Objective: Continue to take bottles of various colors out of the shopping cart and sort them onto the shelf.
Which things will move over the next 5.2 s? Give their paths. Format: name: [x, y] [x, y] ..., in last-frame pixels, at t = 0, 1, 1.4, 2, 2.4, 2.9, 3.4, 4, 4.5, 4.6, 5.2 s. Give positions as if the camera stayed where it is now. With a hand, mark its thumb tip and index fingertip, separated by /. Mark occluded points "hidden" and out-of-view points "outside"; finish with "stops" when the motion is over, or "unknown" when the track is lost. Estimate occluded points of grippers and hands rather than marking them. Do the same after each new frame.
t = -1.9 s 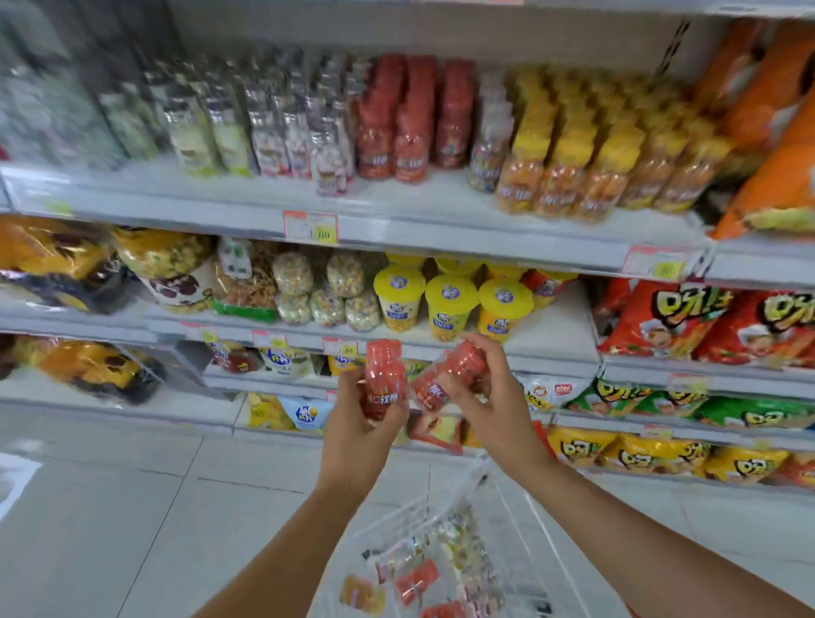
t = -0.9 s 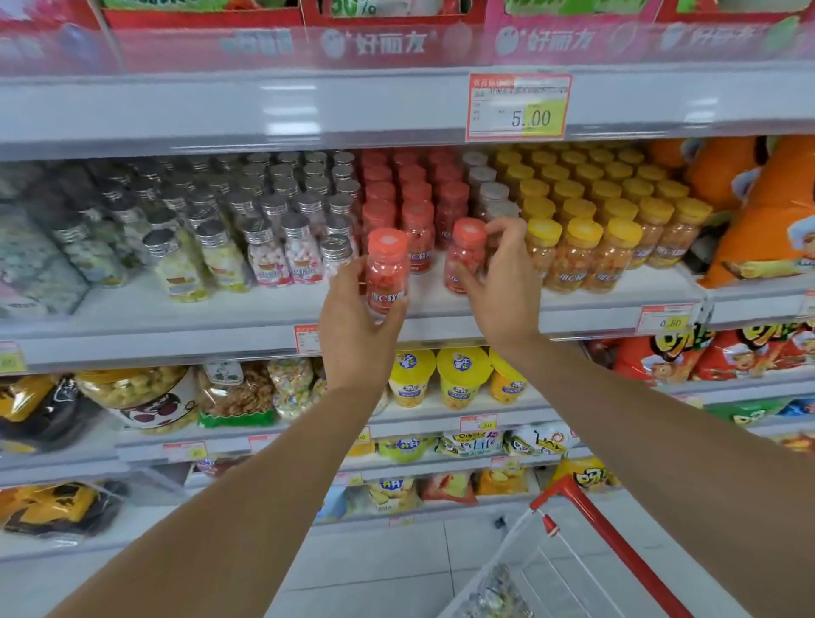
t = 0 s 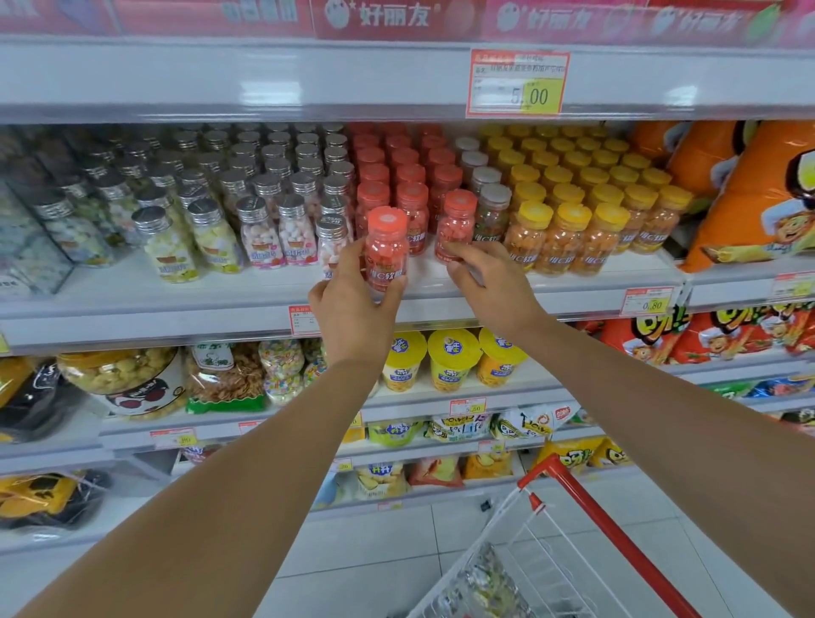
red-capped red candy bottle: [456, 226] [448, 202] stops
red-capped red candy bottle: [386, 248] [412, 238] [460, 243] [454, 238] stops
left hand: [400, 270]/[370, 241] [403, 275]/[375, 241] [406, 294]/[392, 261] [409, 300]/[396, 268] [411, 327]/[412, 301] [436, 553]/[431, 518] outside/[406, 597] outside outside outside outside
right hand: [451, 266]/[444, 245] [400, 248]/[407, 226] [451, 255]/[483, 223] [457, 265]/[457, 262] [489, 281]/[482, 265] [500, 486]/[491, 485] [480, 577]/[471, 564] outside outside outside outside/[467, 601]

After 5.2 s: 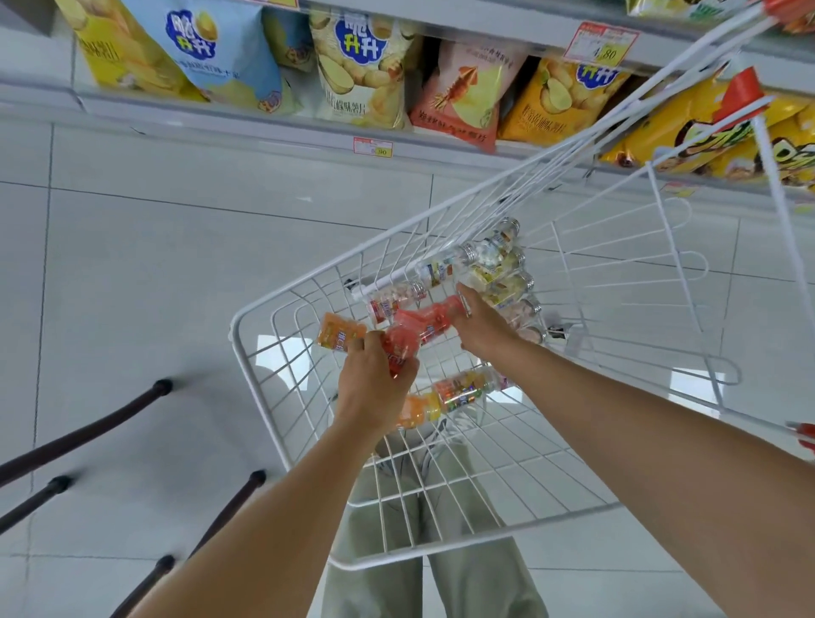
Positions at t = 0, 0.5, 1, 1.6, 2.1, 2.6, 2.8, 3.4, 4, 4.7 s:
red-capped red candy bottle: [400, 347] [400, 333] [399, 317] hidden hidden hidden hidden hidden hidden hidden
red-capped red candy bottle: [436, 317] [431, 337] [443, 299] hidden hidden hidden hidden hidden hidden hidden
left hand: [413, 352]/[387, 341] [415, 344]/[398, 340] [409, 326]/[395, 321] unknown
right hand: [450, 298]/[457, 281] [427, 317]/[434, 300] [441, 293]/[458, 273] unknown

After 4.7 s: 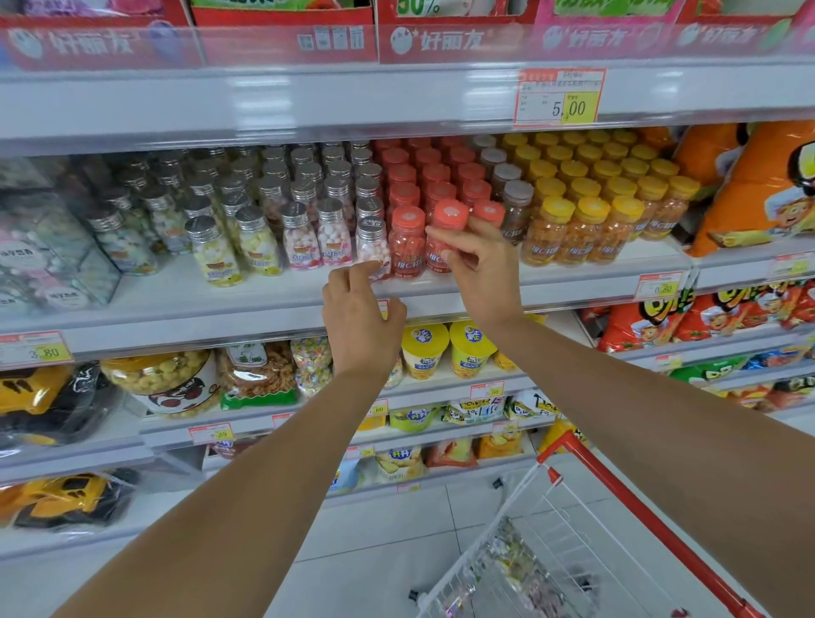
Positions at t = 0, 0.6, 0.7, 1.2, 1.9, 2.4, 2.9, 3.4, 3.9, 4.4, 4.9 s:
left hand: [390, 297]/[374, 260] [394, 302]/[380, 268] [395, 301]/[383, 268] [438, 296]/[436, 262] [454, 330]/[457, 311] [470, 537]/[460, 511] outside/[427, 590] outside outside outside outside
right hand: [447, 252]/[431, 226] [454, 263]/[437, 247] [460, 261]/[448, 249] [475, 258]/[495, 228] [507, 278]/[520, 251] [520, 472]/[511, 468] [498, 547]/[486, 509] outside/[484, 596] outside outside outside

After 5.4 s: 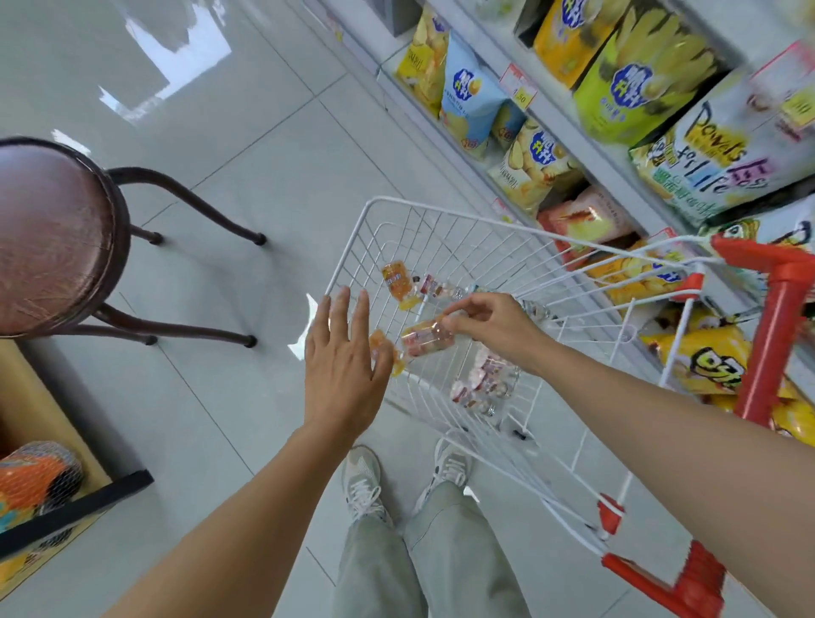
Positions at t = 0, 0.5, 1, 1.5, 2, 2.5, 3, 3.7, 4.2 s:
grey-capped clear candy bottle: [428, 336] [546, 119] outside hidden hidden hidden hidden hidden hidden
left hand: [387, 332]/[360, 287] [549, 162]/[537, 116] outside unknown
right hand: [442, 322]/[443, 317] [586, 89]/[582, 57] unknown

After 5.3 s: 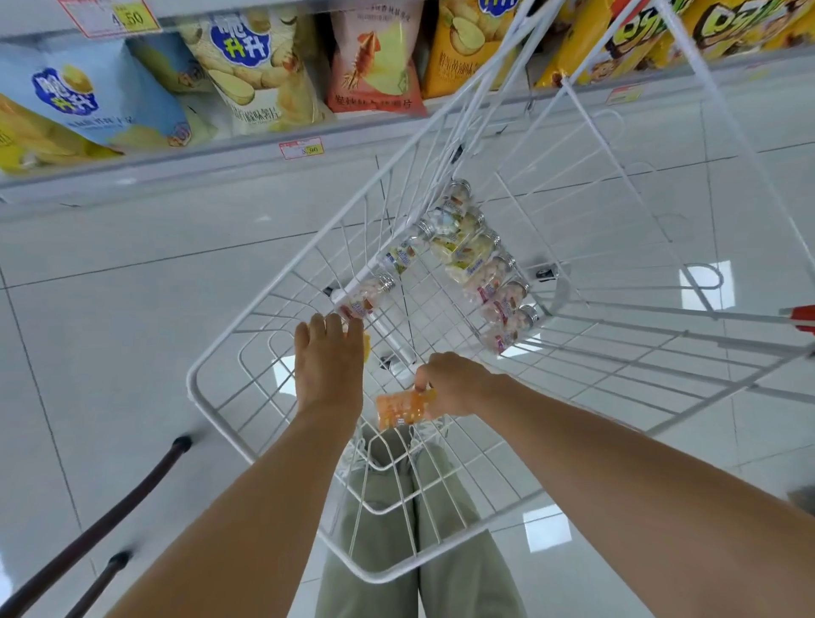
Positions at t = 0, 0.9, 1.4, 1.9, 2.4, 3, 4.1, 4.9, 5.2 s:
yellow-capped orange candy bottle: [407, 406] [426, 346] [551, 279] hidden hidden hidden hidden hidden hidden
yellow-capped orange candy bottle: [363, 345] [389, 342] [428, 278] hidden hidden hidden hidden hidden hidden
left hand: [338, 365]/[348, 303] [403, 333]/[383, 316] [460, 243]/[449, 230] unknown
right hand: [425, 413]/[420, 388] [426, 321]/[430, 302] [546, 183]/[526, 171] unknown

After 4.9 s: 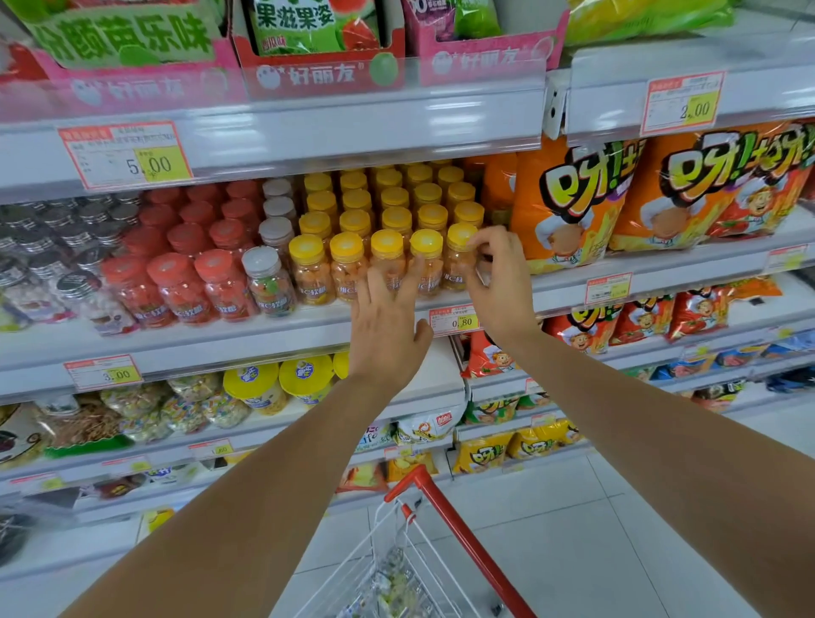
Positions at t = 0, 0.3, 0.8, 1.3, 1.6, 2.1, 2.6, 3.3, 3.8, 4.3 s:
left hand: [421, 318]/[415, 253] [429, 318]/[416, 250] [433, 317]/[415, 257] [436, 323]/[421, 266] [394, 365]/[397, 327] [323, 577]/[339, 550] outside/[376, 600] outside/[397, 603] outside/[393, 609] outside
right hand: [466, 268]/[468, 246] [459, 278]/[455, 273] [459, 270]/[482, 242] [467, 278]/[485, 240] [454, 315]/[464, 281] [381, 515]/[375, 509] outside/[418, 601] [411, 617]/[423, 591] outside/[413, 606] [402, 604]/[408, 588]

